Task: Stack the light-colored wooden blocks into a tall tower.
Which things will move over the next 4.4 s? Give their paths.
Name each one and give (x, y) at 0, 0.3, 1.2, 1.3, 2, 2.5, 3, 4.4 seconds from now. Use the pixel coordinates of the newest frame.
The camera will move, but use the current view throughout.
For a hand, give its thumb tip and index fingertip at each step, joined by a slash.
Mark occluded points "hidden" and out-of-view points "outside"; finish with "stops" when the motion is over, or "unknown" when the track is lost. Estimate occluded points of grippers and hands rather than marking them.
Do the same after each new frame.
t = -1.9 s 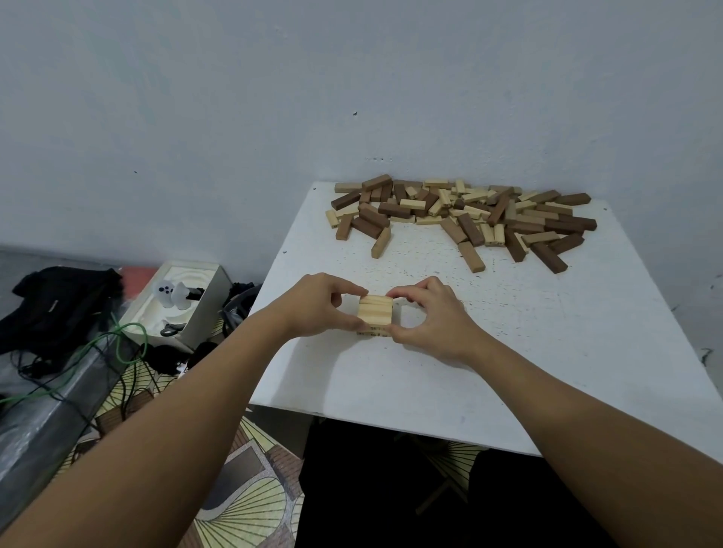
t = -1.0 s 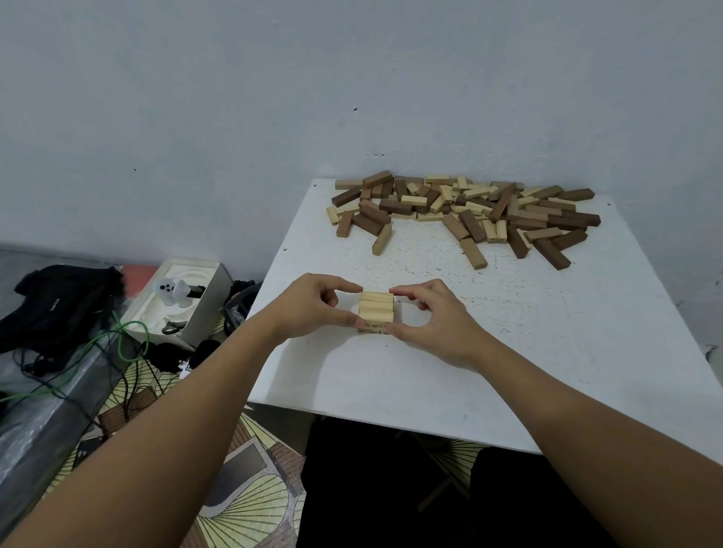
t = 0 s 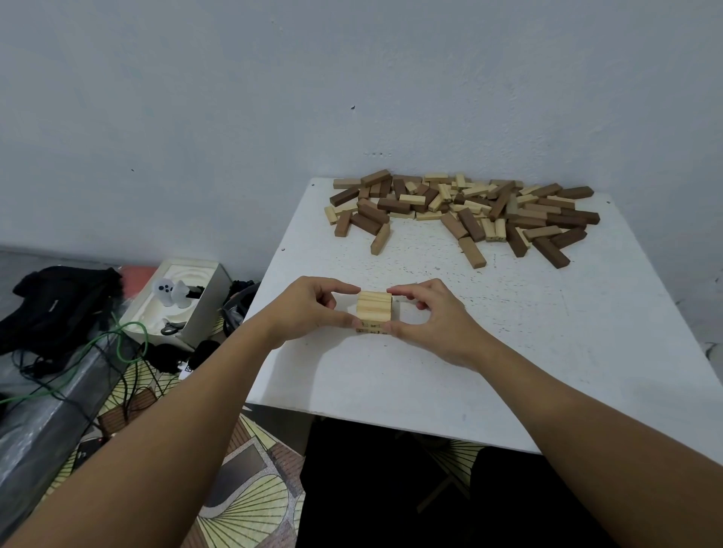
row of three light wooden blocks: hidden hidden hidden hidden (396, 221) (399, 226) (404, 229) (491, 332)
left hand: (357, 319)/(360, 290) (358, 319)/(361, 291) (403, 233)/(400, 218) (411, 234)/(406, 216) (387, 228)/(381, 231) (393, 233)/(390, 230) (404, 241)/(396, 232) (488, 336)/(485, 321)
right hand: (384, 325)/(389, 287) (383, 325)/(389, 287) (430, 255)/(430, 228) (434, 249)/(436, 220) (428, 237)/(419, 214) (424, 238)/(425, 208) (419, 239)/(418, 219) (511, 331)/(498, 314)

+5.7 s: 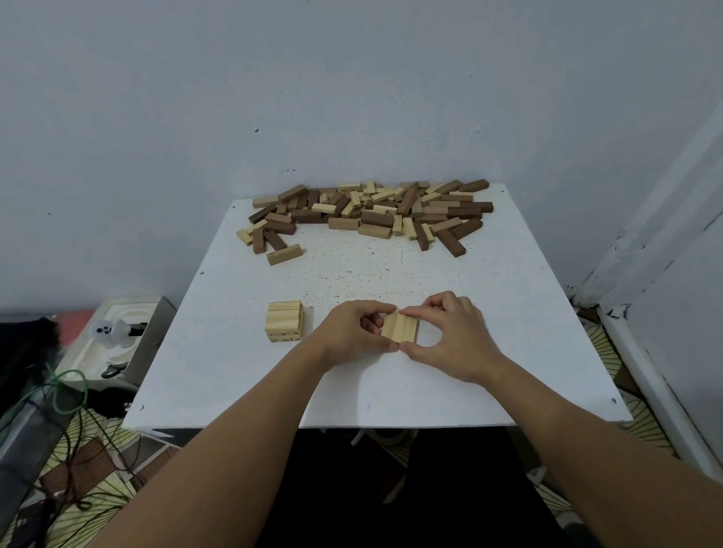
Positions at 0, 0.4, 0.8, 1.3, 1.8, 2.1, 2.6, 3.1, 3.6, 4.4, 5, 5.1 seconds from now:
row of three light wooden blocks: (399, 328) (399, 328) (399, 328) (399, 330) (399, 331) (397, 324) (305, 297) (288, 309) stops
left hand: (397, 347)/(397, 309) (397, 346)/(400, 314) (399, 347)/(399, 314) (395, 351)/(397, 315) (397, 350)/(398, 318) (397, 343)/(397, 311) (299, 313)/(301, 276) (276, 324)/(278, 291) (279, 325)/(282, 292) (271, 336)/(276, 298) stops
right hand: (403, 342)/(402, 306) (401, 343)/(407, 306) (402, 342)/(406, 306) (405, 342)/(407, 306) (403, 345)/(405, 310) (400, 341)/(401, 305) (304, 314)/(305, 278) (283, 324)/(283, 292) (284, 326)/(285, 294) (283, 333)/(290, 292) stops

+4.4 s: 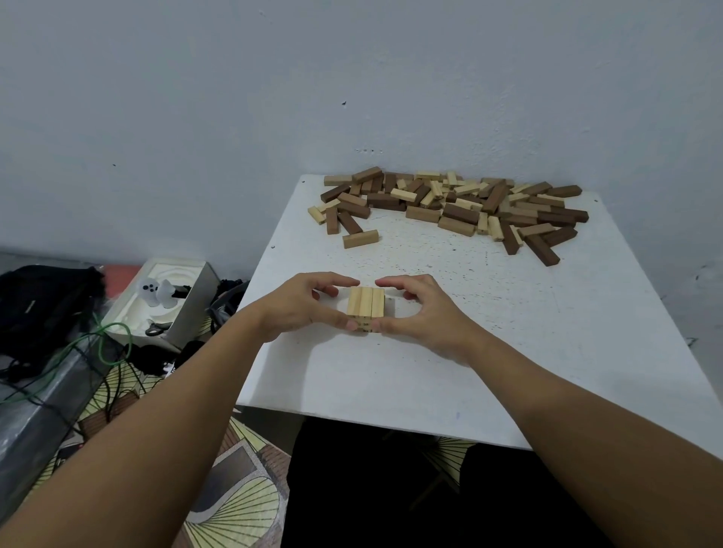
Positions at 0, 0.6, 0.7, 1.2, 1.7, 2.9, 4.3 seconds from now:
row of three light wooden blocks: hidden hidden hidden hidden hidden (328, 215) (357, 227)
left hand: (356, 325)/(360, 285) (357, 323)/(363, 289) (358, 324)/(363, 288) (361, 321)/(365, 287) (361, 319)/(367, 286) (324, 227)/(323, 213) (340, 233)/(339, 222)
right hand: (371, 324)/(377, 281) (370, 324)/(376, 285) (370, 323)/(375, 284) (369, 323)/(374, 284) (366, 322)/(373, 282) (347, 232)/(339, 216) (383, 228)/(375, 215)

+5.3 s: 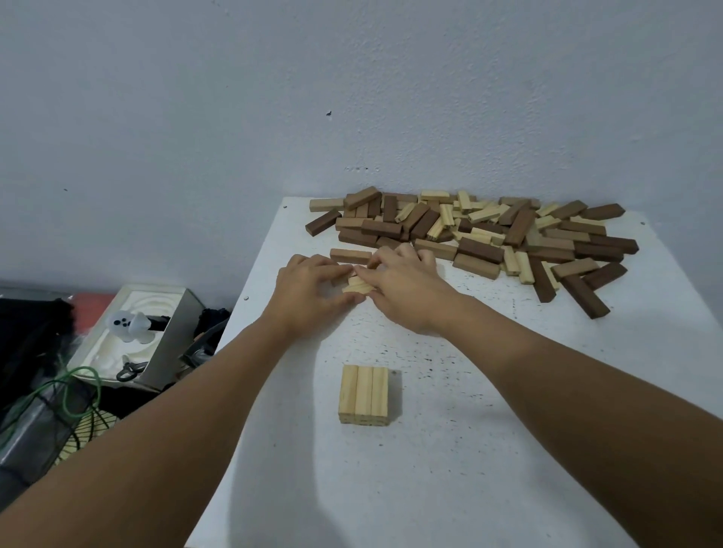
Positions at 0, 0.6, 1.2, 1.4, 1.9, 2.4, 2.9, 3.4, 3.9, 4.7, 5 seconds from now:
row of three light wooden blocks: (359, 284) (458, 341) (547, 424) (548, 426) (539, 423) stops
left hand: (365, 291)/(354, 265) (453, 361)/(460, 321) (553, 459)/(521, 366) (581, 475)/(524, 395) (536, 447)/(526, 386) (541, 450)/(536, 392) (529, 454)/(513, 389) (538, 455)/(522, 393) (524, 440)/(527, 395) (534, 450)/(520, 388) (523, 448)/(493, 379)
right hand: (368, 282)/(354, 264) (458, 355)/(460, 316) (579, 431)/(579, 403) (577, 428)/(563, 404) (562, 452)/(568, 396) (553, 448)/(557, 398) (558, 446)/(558, 393) (555, 446)/(561, 399) (557, 443)/(556, 396) (564, 451)/(576, 426) (566, 453)/(569, 420)

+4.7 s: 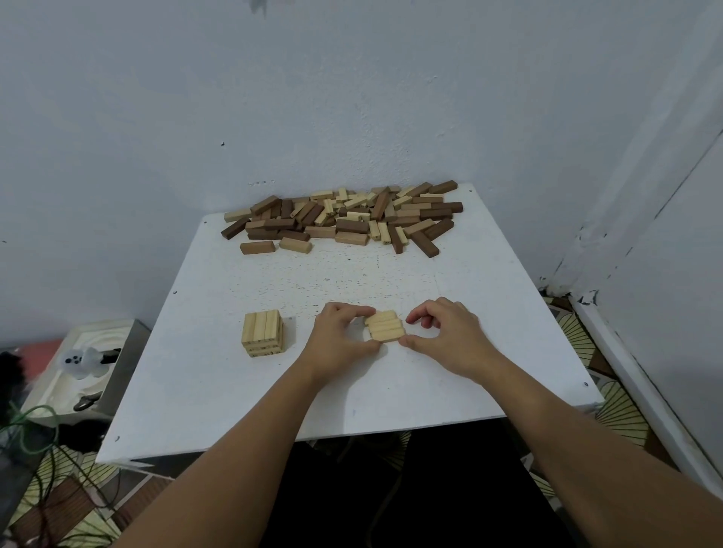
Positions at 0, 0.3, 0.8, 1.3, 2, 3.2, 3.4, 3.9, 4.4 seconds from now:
row of three light wooden blocks: (385, 325) (384, 325) (386, 325) (386, 325) (387, 325) (279, 300) (258, 313) (255, 320) (256, 322)
left hand: (381, 341)/(373, 306) (376, 342)/(356, 305) (376, 344)/(364, 310) (378, 345)/(368, 333) (381, 344)/(370, 306) (267, 323)/(269, 287) (251, 339)/(252, 302) (242, 340)/(250, 304) (245, 342)/(248, 306)
right hand: (399, 337)/(409, 321) (400, 337)/(404, 318) (399, 335)/(404, 322) (399, 337)/(405, 327) (400, 333)/(402, 287) (292, 317)/(285, 281) (270, 330)/(266, 295) (268, 334)/(266, 303) (268, 337)/(267, 305)

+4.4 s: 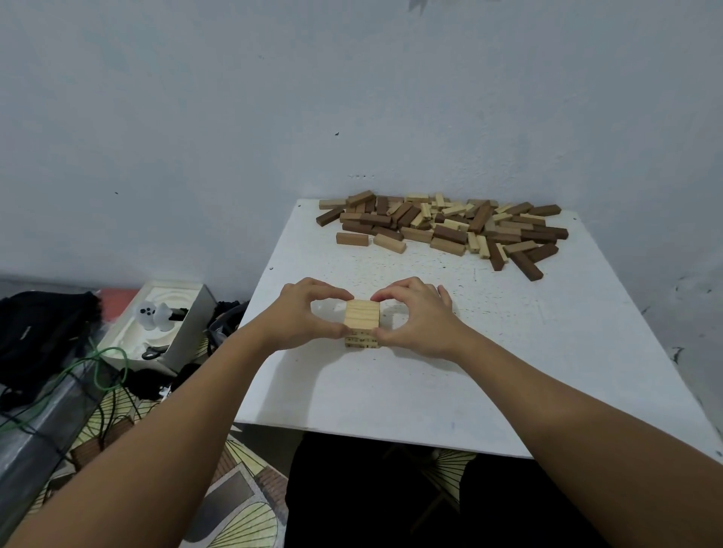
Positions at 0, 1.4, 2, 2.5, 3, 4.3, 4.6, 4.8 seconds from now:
left hand: (353, 332)/(354, 296) (354, 328)/(351, 294) (345, 334)/(333, 324) (349, 330)/(340, 325) (349, 330)/(342, 299) (352, 334)/(352, 298) stops

